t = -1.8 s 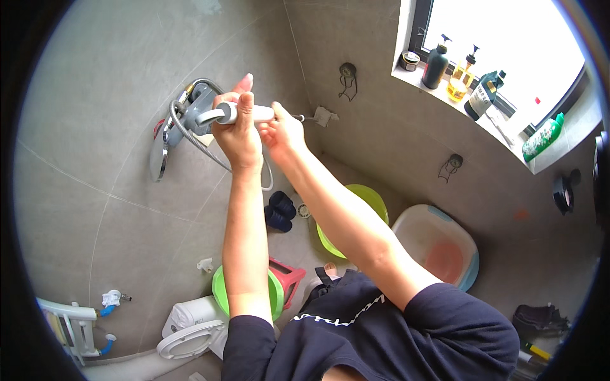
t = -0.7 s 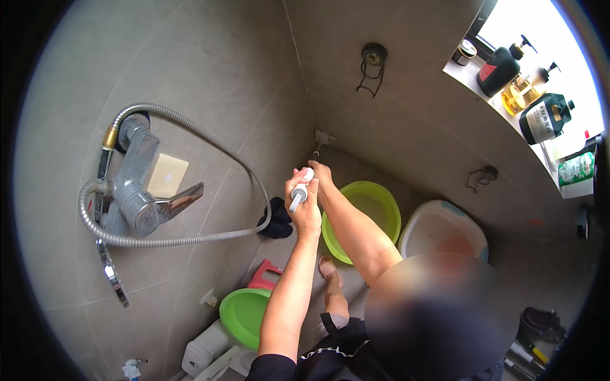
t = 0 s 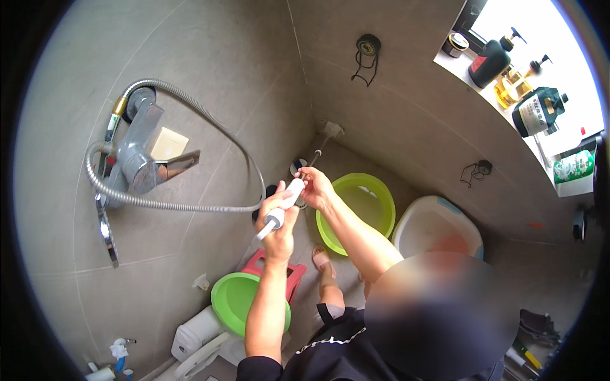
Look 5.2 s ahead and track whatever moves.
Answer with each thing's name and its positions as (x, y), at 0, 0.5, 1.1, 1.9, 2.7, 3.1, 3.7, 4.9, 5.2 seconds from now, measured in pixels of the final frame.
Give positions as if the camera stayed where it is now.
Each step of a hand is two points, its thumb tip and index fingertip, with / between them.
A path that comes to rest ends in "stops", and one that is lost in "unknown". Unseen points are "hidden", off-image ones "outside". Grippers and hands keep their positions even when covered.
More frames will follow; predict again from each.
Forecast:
long-handled flat mop with white grip: (309, 167) (332, 176) (327, 177) (320, 189) (335, 217) (354, 207) (345, 197) (357, 217) (370, 203)
left hand: (296, 209)/(288, 203) (354, 276)/(336, 266) (333, 237)/(325, 212) (322, 239)/(324, 217) (307, 311)/(321, 289) (345, 285)/(357, 264) (340, 258)/(349, 240) (339, 281)/(352, 266) (365, 253)/(377, 239)
right hand: (303, 168)/(303, 171) (325, 175)/(328, 185) (322, 179)/(321, 183) (319, 193)/(317, 195) (316, 226)/(321, 233) (338, 215)/(342, 222) (336, 204)/(337, 209) (346, 214)/(346, 219) (359, 205)/(358, 208)

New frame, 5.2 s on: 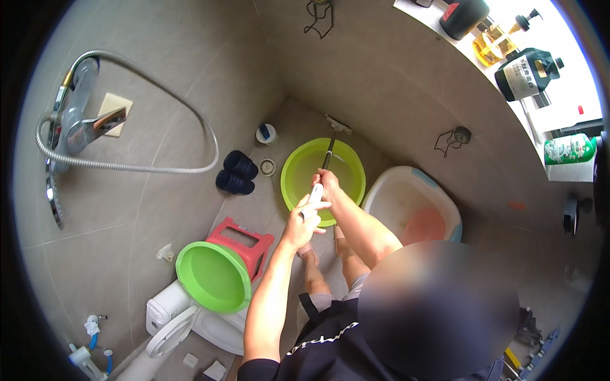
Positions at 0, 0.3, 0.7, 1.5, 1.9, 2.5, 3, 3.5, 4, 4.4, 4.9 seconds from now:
long-handled flat mop with white grip: (325, 166) (330, 169) (337, 206) (362, 195) (367, 178) (386, 213) (400, 204) (402, 196) (394, 202) stops
left hand: (314, 220)/(327, 205) (322, 226)/(333, 211) (302, 293)/(321, 276) (346, 256)/(362, 246) (359, 225)/(371, 214) (361, 281)/(375, 271) (399, 254)/(404, 246) (412, 238)/(419, 230) (389, 257)/(401, 249) (387, 253)/(395, 246) (398, 249)/(402, 243)
right hand: (317, 169)/(316, 173) (320, 172)/(320, 177) (320, 198)/(320, 203) (346, 190)/(350, 196) (348, 177)/(351, 181) (361, 200)/(361, 205) (382, 195)/(380, 203) (383, 193)/(381, 195) (379, 200)/(374, 199) (371, 200)/(367, 200) (371, 204)/(364, 202)

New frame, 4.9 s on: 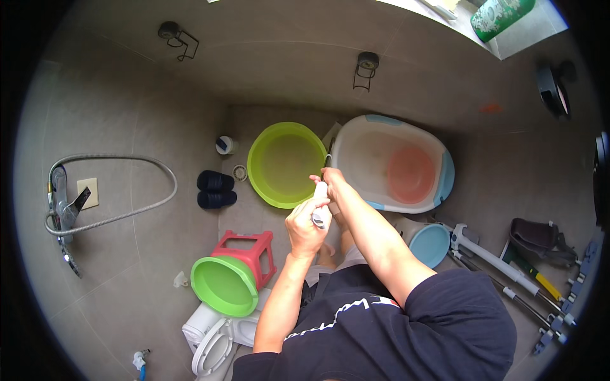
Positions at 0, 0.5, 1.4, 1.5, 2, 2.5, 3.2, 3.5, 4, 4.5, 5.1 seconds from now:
long-handled flat mop with white grip: (327, 164) (319, 144) (311, 138) (311, 137) (302, 141) (267, 129) (212, 134) (201, 138) (201, 133) (235, 132) (296, 135)
left hand: (325, 207)/(325, 201) (322, 191)/(324, 179) (293, 160)/(294, 146) (293, 159)/(295, 145) (281, 157)/(285, 148) (228, 153)/(227, 146) (180, 169)/(175, 167) (175, 173)/(171, 171) (181, 162)/(179, 161) (212, 161)/(209, 163) (283, 168)/(282, 169)
right hand: (321, 170)/(316, 170) (319, 149)/(317, 153) (304, 141)/(301, 141) (305, 140)/(302, 141) (303, 141)/(301, 143) (265, 135)/(264, 134) (217, 144)/(214, 144) (208, 145)/(204, 147) (206, 140)/(204, 141) (238, 138)/(238, 140) (292, 141)/(290, 143)

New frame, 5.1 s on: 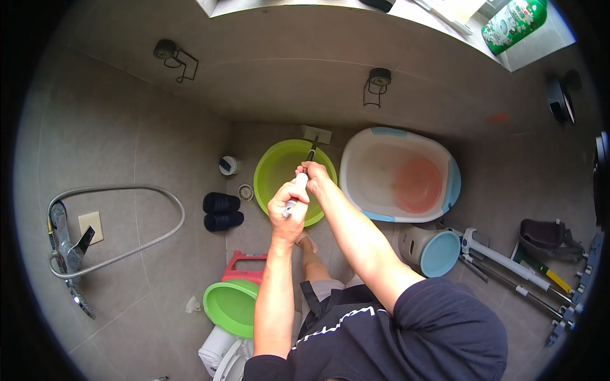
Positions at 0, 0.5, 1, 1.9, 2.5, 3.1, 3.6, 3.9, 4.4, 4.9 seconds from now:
long-handled flat mop with white grip: (310, 158) (322, 164) (321, 158) (232, 157) (215, 195) (236, 241) (255, 287) (258, 299) (253, 296) (286, 314)
left hand: (303, 197)/(303, 200) (315, 204)/(315, 206) (306, 195)/(304, 197) (212, 194)/(210, 194) (200, 236)/(200, 239) (239, 287)/(234, 288) (268, 331)/(265, 334) (278, 339)/(279, 341) (268, 332)/(260, 328) (297, 353)/(293, 349)
right hand: (302, 162)/(300, 164) (315, 165)/(313, 166) (313, 158)/(310, 160) (238, 163)/(235, 163) (227, 203)/(224, 205) (246, 241)/(245, 245) (265, 282)/(265, 284) (269, 290)/(272, 295) (264, 284)/(266, 289) (293, 304)/(295, 305)

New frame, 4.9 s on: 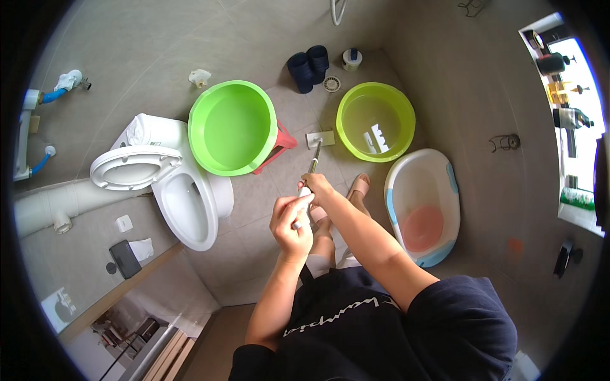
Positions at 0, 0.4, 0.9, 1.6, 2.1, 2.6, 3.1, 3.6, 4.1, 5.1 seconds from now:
long-handled flat mop with white grip: (312, 169) (314, 167) (347, 194) (390, 199) (312, 188) (288, 220) (326, 235) (336, 261) (359, 238) (308, 244)
left hand: (298, 208)/(308, 196) (314, 222)/(318, 215) (339, 228)/(347, 217) (380, 225)/(388, 222) (282, 223)/(292, 221) (251, 247)/(260, 245) (297, 282)/(306, 283) (321, 289)/(330, 293) (338, 280)/(346, 281) (289, 291)/(298, 293)
right hand: (301, 176)/(300, 179) (305, 172)/(303, 178) (325, 192)/(324, 194) (369, 191)/(367, 192) (302, 183)/(299, 184) (274, 209)/(271, 211) (312, 217)/(307, 218) (320, 238)/(318, 239) (345, 218)/(340, 218) (300, 226)/(296, 227)

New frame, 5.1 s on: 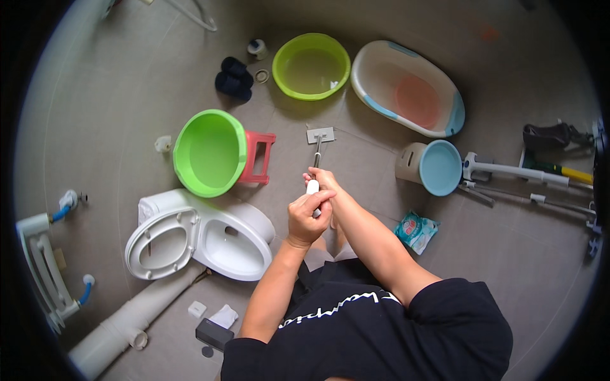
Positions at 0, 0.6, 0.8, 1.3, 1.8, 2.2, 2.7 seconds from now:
long-handled flat mop with white grip: (316, 163) (256, 208) (251, 202) (251, 241) (258, 297) (263, 334) (261, 337)
left hand: (323, 200)/(331, 194) (245, 250)/(245, 245) (248, 239)/(248, 234) (229, 276)/(226, 270) (235, 347)/(229, 343) (249, 363)/(244, 361) (264, 353)/(261, 351)
right hand: (310, 167)/(308, 172) (265, 206)/(265, 210) (264, 199)/(266, 203) (261, 240)/(265, 242) (269, 294)/(274, 296) (276, 321)/(281, 322) (270, 321)/(274, 320)

